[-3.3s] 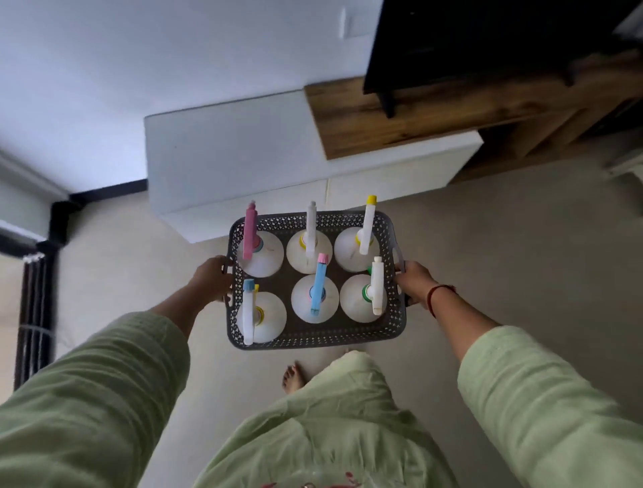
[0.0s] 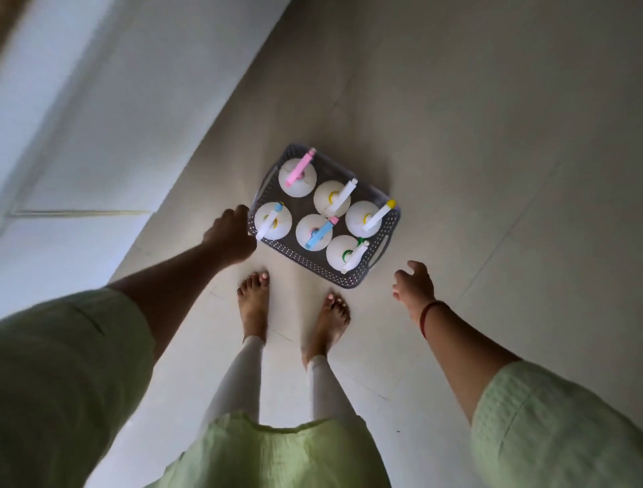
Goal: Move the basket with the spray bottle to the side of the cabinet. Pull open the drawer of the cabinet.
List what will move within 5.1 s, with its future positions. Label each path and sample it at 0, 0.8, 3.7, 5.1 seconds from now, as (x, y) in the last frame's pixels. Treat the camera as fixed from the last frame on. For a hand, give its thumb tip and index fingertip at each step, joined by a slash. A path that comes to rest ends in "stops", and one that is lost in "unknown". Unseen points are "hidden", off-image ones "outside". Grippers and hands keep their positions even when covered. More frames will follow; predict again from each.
white cabinet drawer: (65, 257) (65, 257) (103, 311) (169, 346)
left hand: (255, 251)/(251, 231) (160, 321)/(144, 287) outside outside
right hand: (395, 276)/(402, 266) (290, 290)/(294, 268) outside (140, 346)/(160, 295)

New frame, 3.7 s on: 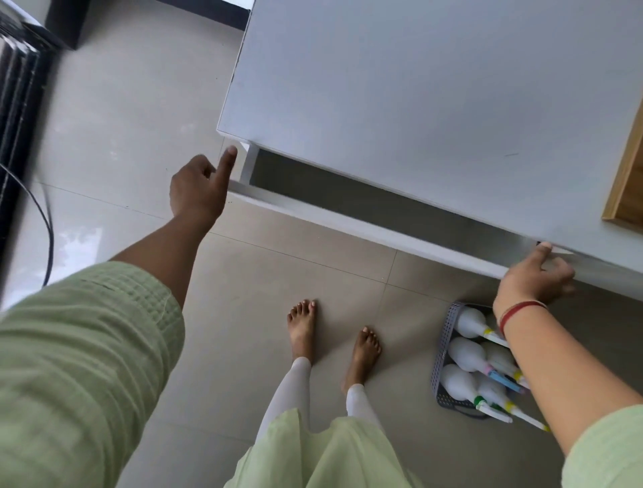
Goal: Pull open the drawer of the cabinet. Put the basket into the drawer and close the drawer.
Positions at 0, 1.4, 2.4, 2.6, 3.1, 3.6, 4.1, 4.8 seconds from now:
gray plastic basket with spray bottles: (484, 362) (484, 362) (484, 362) (484, 362) (484, 362) (475, 355) (497, 369) (604, 426)
white cabinet drawer: (377, 223) (373, 283) (371, 291) stops
left hand: (231, 144)/(211, 182) (331, 260)/(320, 217) (583, 397)/(610, 368) (569, 382)/(600, 355) (503, 312)/(508, 294) (489, 306)/(481, 299) (505, 315)/(500, 310) (602, 345)/(589, 335)
right hand: (547, 242)/(553, 259) (472, 334)/(512, 337) (593, 482)/outside outside (481, 416)/(482, 431) (462, 406)/(459, 403) (492, 426)/(486, 422) outside

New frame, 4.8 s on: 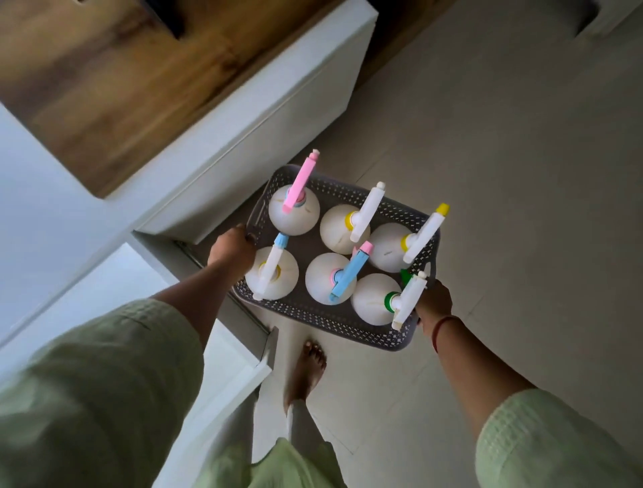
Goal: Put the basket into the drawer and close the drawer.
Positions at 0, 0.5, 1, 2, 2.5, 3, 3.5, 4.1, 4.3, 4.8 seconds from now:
gray plastic basket with spray bottles: (338, 260) (275, 273) (58, 358) outside outside (8, 425) (25, 411) (30, 406) outside outside
left hand: (247, 235)/(249, 232) (159, 289)/(172, 284) outside outside outside (23, 460)/(33, 448) (47, 438)/(54, 429) (60, 440)/(65, 434) (38, 462)/(38, 457) outside
right hand: (414, 285)/(415, 285) (391, 252)/(392, 256) (254, 263)/(264, 259) (115, 360)/(116, 351) (143, 344)/(144, 337) (160, 325)/(164, 318) (168, 321)/(174, 314) (166, 317)/(177, 303) (168, 316)/(182, 295) (165, 334)/(174, 320)

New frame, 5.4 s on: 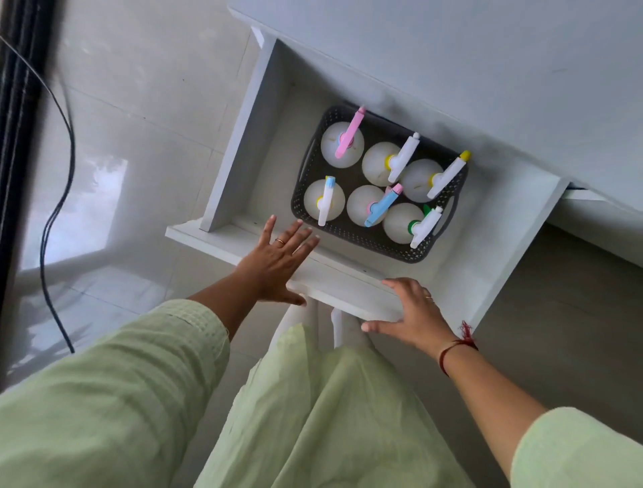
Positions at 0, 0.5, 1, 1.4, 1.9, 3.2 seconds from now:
white cabinet drawer: (362, 211) (360, 213) (372, 193) (384, 171) (397, 142) (421, 128)
left hand: (310, 302)/(314, 231) (306, 297)/(312, 227) (325, 256)/(342, 185) (343, 205)/(366, 116) (366, 132)/(404, 65) (362, 122)/(405, 54)
right hand: (363, 326)/(383, 281) (386, 328)/(386, 294) (410, 291)/(409, 258) (435, 243)/(455, 190) (470, 192)/(500, 124) (504, 151)/(530, 92)

